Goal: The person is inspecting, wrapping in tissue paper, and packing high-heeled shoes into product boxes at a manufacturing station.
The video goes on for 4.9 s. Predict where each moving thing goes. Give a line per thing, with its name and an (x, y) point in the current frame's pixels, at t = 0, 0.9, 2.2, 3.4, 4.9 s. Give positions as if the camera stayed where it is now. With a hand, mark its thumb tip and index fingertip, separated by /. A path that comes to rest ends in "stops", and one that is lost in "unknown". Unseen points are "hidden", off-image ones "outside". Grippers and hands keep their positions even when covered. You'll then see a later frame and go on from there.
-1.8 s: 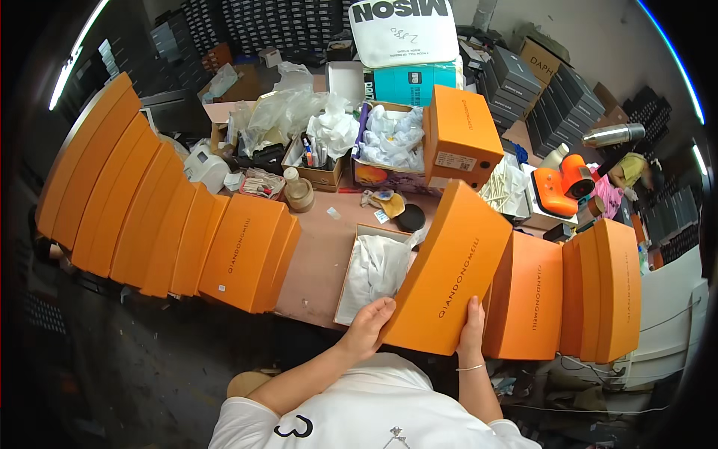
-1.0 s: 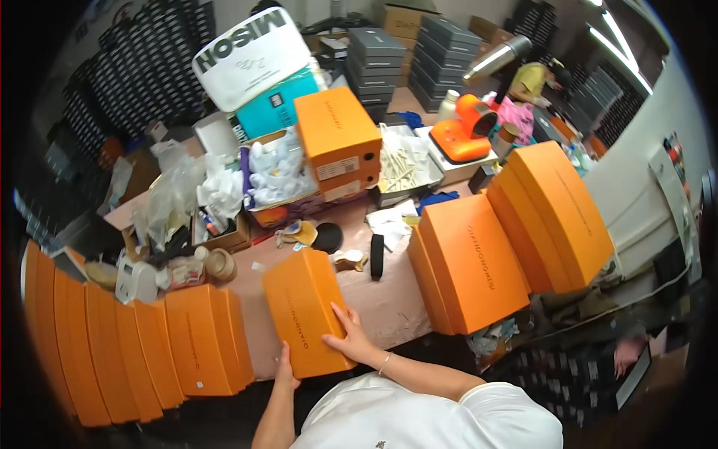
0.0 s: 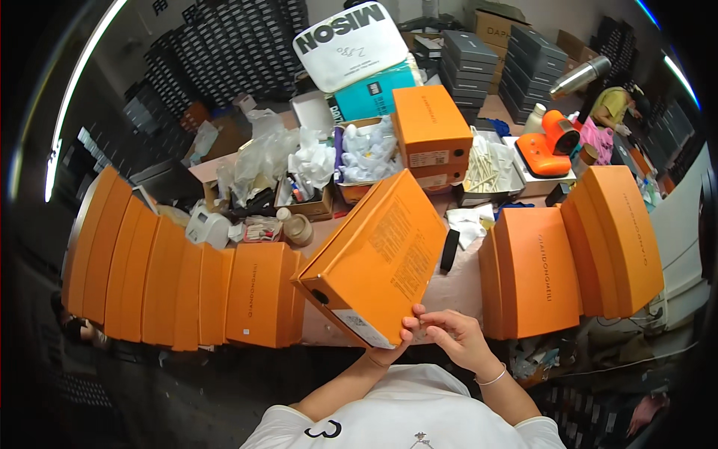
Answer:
orange shoebox lid: (342, 230) (342, 323) (362, 262) (490, 241) (555, 256)
orange shoebox base: (379, 260) (354, 337) (373, 293) (479, 307) (508, 276)
orange shoebox lid: (255, 293) (255, 293) (255, 293) (255, 293) (311, 296)
orange shoebox base: (286, 294) (286, 294) (286, 294) (286, 294) (315, 306)
small white sticker: (246, 331) (246, 331) (246, 331) (246, 331) (319, 342)
left hand: (384, 302)/(409, 301) (308, 325)/(338, 335) (364, 321)/(330, 284) (456, 287)/(450, 238) (307, 333)/(297, 321)
right hand: (428, 330)/(424, 319) (374, 344)/(348, 286) (392, 292)/(390, 255) (630, 298)/(588, 231) (343, 307)/(345, 296)

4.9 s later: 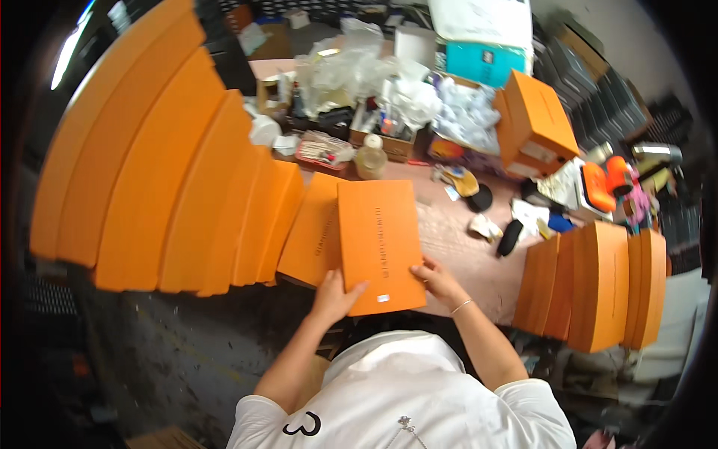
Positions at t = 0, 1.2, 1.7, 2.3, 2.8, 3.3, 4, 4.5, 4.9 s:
orange shoebox lid: (380, 244) (423, 250) stops
orange shoebox base: (381, 256) (425, 260) stops
small white sticker: (383, 299) (419, 293) stops
left hand: (365, 284)/(350, 266) (415, 301)/(410, 296) (413, 300)/(409, 299) (413, 299)/(409, 292) stops
right hand: (412, 264)/(409, 252) (435, 279)/(439, 270) stops

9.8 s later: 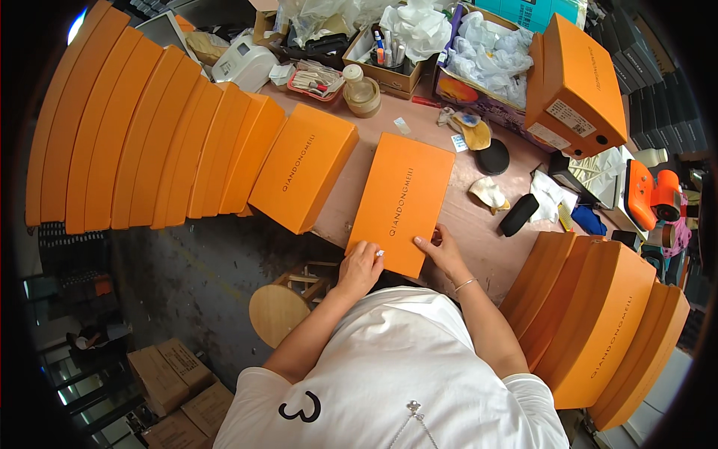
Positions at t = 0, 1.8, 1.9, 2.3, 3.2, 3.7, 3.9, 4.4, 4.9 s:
stained cleaning rag: (455, 117) (463, 120) (461, 121) (477, 104) (370, 74) (361, 80) (363, 80) (440, 72) (377, 87)
clear bottle with white cap: (358, 88) (358, 88) (358, 88) (358, 88) (355, 89) (354, 95) (359, 94) (390, 79) (356, 88)
left hand: (381, 257)/(376, 251) (318, 355)/(314, 354) (317, 357)/(313, 356) (308, 315)/(307, 315) (323, 335)/(322, 336) (338, 348)/(336, 345) (324, 339)/(323, 335) (317, 316)/(317, 318) (309, 306)/(307, 301)
right hand: (415, 239)/(428, 224) (445, 124)/(449, 120) (445, 125)/(449, 123) (504, 94)/(503, 100) (369, 69)/(371, 63) (361, 86)/(355, 70) (363, 87)/(359, 69) (429, 70)/(441, 63) (375, 89)/(374, 84)

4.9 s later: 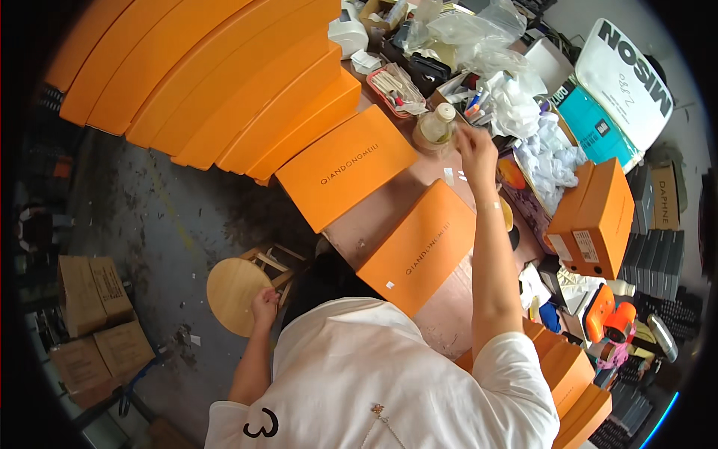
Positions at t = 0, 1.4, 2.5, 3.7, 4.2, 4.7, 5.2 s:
orange shoebox base: (404, 238) (404, 238) (404, 238) (404, 238) (404, 238) (414, 250) (429, 257)
stained cleaning rag: (458, 137) (390, 291) (413, 286) (495, 169) stops
left hand: (274, 295)/(273, 289) (277, 264)/(279, 258) (280, 271)/(277, 266) (374, 270)/(372, 247) (374, 270)/(372, 248) (371, 269)/(371, 247) (396, 298)/(412, 288)
right hand: (457, 138)/(457, 133) (407, 283)/(408, 283) (444, 259)/(444, 260) (396, 284)/(400, 282) (398, 285)/(402, 282) (427, 301)/(423, 304) (414, 356)/(416, 351)

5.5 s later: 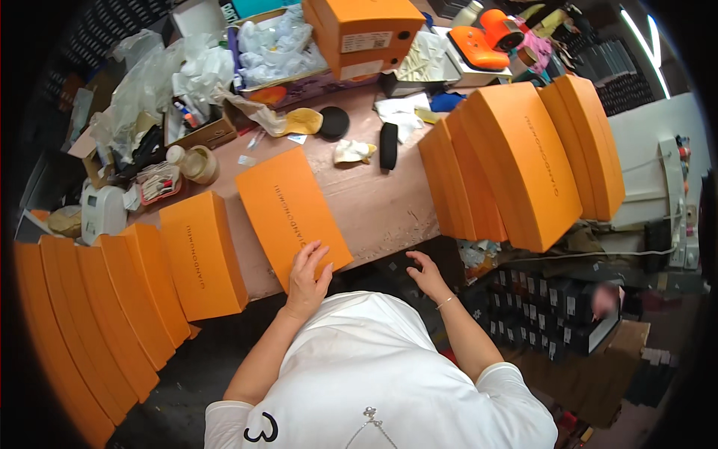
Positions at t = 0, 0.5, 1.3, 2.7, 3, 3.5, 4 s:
orange shoebox lid: (294, 217) (313, 204) (217, 255) (197, 266) stops
orange shoebox base: (296, 222) (315, 214) (317, 214) (311, 211) stops
white foam sheet: hidden hidden (358, 180) (241, 236) (230, 237) (252, 227) (248, 224)
left hand: (325, 264)/(317, 245) (296, 242)/(289, 237) (193, 286)/(180, 269) (209, 272)/(201, 265) (298, 257)/(273, 232) (288, 236)/(273, 220) (308, 255)/(305, 253)
right hand: (406, 264)/(406, 253) (349, 205)/(346, 201) (391, 217)/(388, 217) (351, 259)/(336, 237) (307, 251)/(293, 219) (327, 243)/(325, 206) (337, 245)/(330, 226)

